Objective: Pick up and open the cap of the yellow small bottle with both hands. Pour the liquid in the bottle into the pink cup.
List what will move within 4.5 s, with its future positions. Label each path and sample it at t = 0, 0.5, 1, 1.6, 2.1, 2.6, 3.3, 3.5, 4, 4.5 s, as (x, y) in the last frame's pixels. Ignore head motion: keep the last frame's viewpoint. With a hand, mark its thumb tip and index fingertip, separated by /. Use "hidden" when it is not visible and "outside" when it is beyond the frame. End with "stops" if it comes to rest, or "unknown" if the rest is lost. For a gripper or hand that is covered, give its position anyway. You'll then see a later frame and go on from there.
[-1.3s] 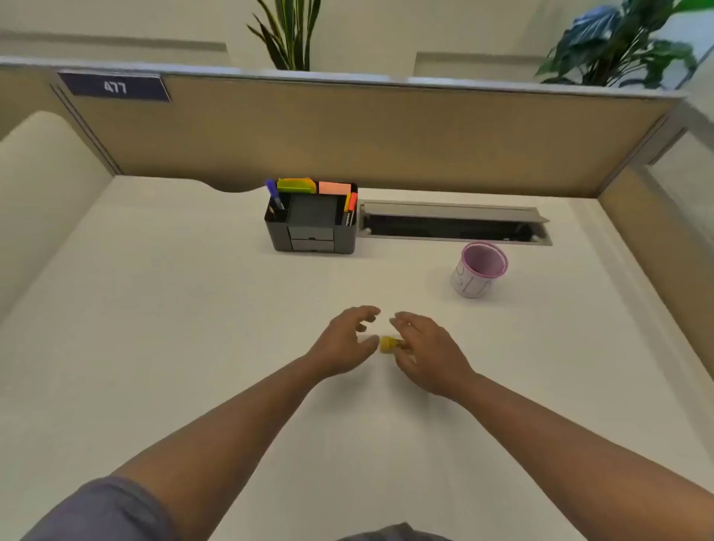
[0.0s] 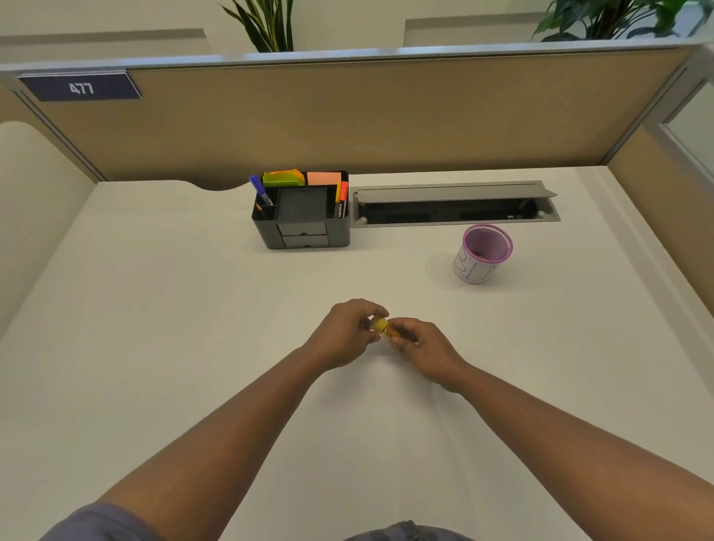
small yellow translucent bottle: (392, 331) (395, 332) (394, 336) (397, 333) (431, 301) (504, 253) (500, 251) (502, 251) (507, 247) (503, 228)
yellow bottle cap: (379, 325) (380, 326) (380, 329) (376, 321) (378, 318) (380, 303) stops
left hand: (375, 334)/(384, 318) (378, 334)/(384, 317) (376, 335)/(383, 324) (378, 331)/(380, 319) (383, 323)/(379, 315) (384, 304)/(379, 302) stops
right hand: (392, 338)/(382, 328) (390, 341)/(386, 325) (390, 348)/(388, 332) (393, 347)/(392, 333) (430, 316)/(427, 299) (501, 259)/(508, 246) (504, 258)/(509, 240) (506, 260)/(510, 242) (505, 246)/(514, 234) (499, 231)/(508, 218)

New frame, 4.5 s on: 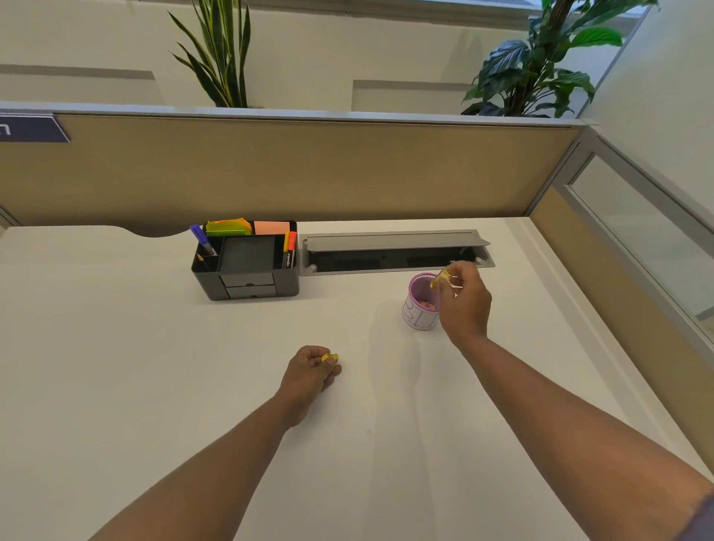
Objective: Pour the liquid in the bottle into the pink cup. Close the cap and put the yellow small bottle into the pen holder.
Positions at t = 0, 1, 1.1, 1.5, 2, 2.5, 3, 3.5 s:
small yellow translucent bottle: (444, 279) (360, 338) (348, 343) (331, 349) (327, 354) (326, 359) (324, 367) (314, 321)
yellow bottle cap: (329, 358) (324, 343) (316, 348) (298, 350) (302, 354) (303, 359) (310, 357) (298, 316)
left hand: (333, 358)/(329, 357) (322, 352)/(328, 335) (317, 359)/(320, 339) (299, 363)/(300, 345) (300, 360)/(303, 348) (302, 365)/(304, 352) (309, 364)/(315, 349) (270, 368)/(276, 347)
right hand: (441, 281)/(448, 269) (378, 337)/(378, 324) (370, 341)/(368, 329) (354, 348)/(353, 336) (348, 355)/(346, 339) (344, 362)/(342, 348) (335, 386)/(337, 372) (324, 332)/(322, 325)

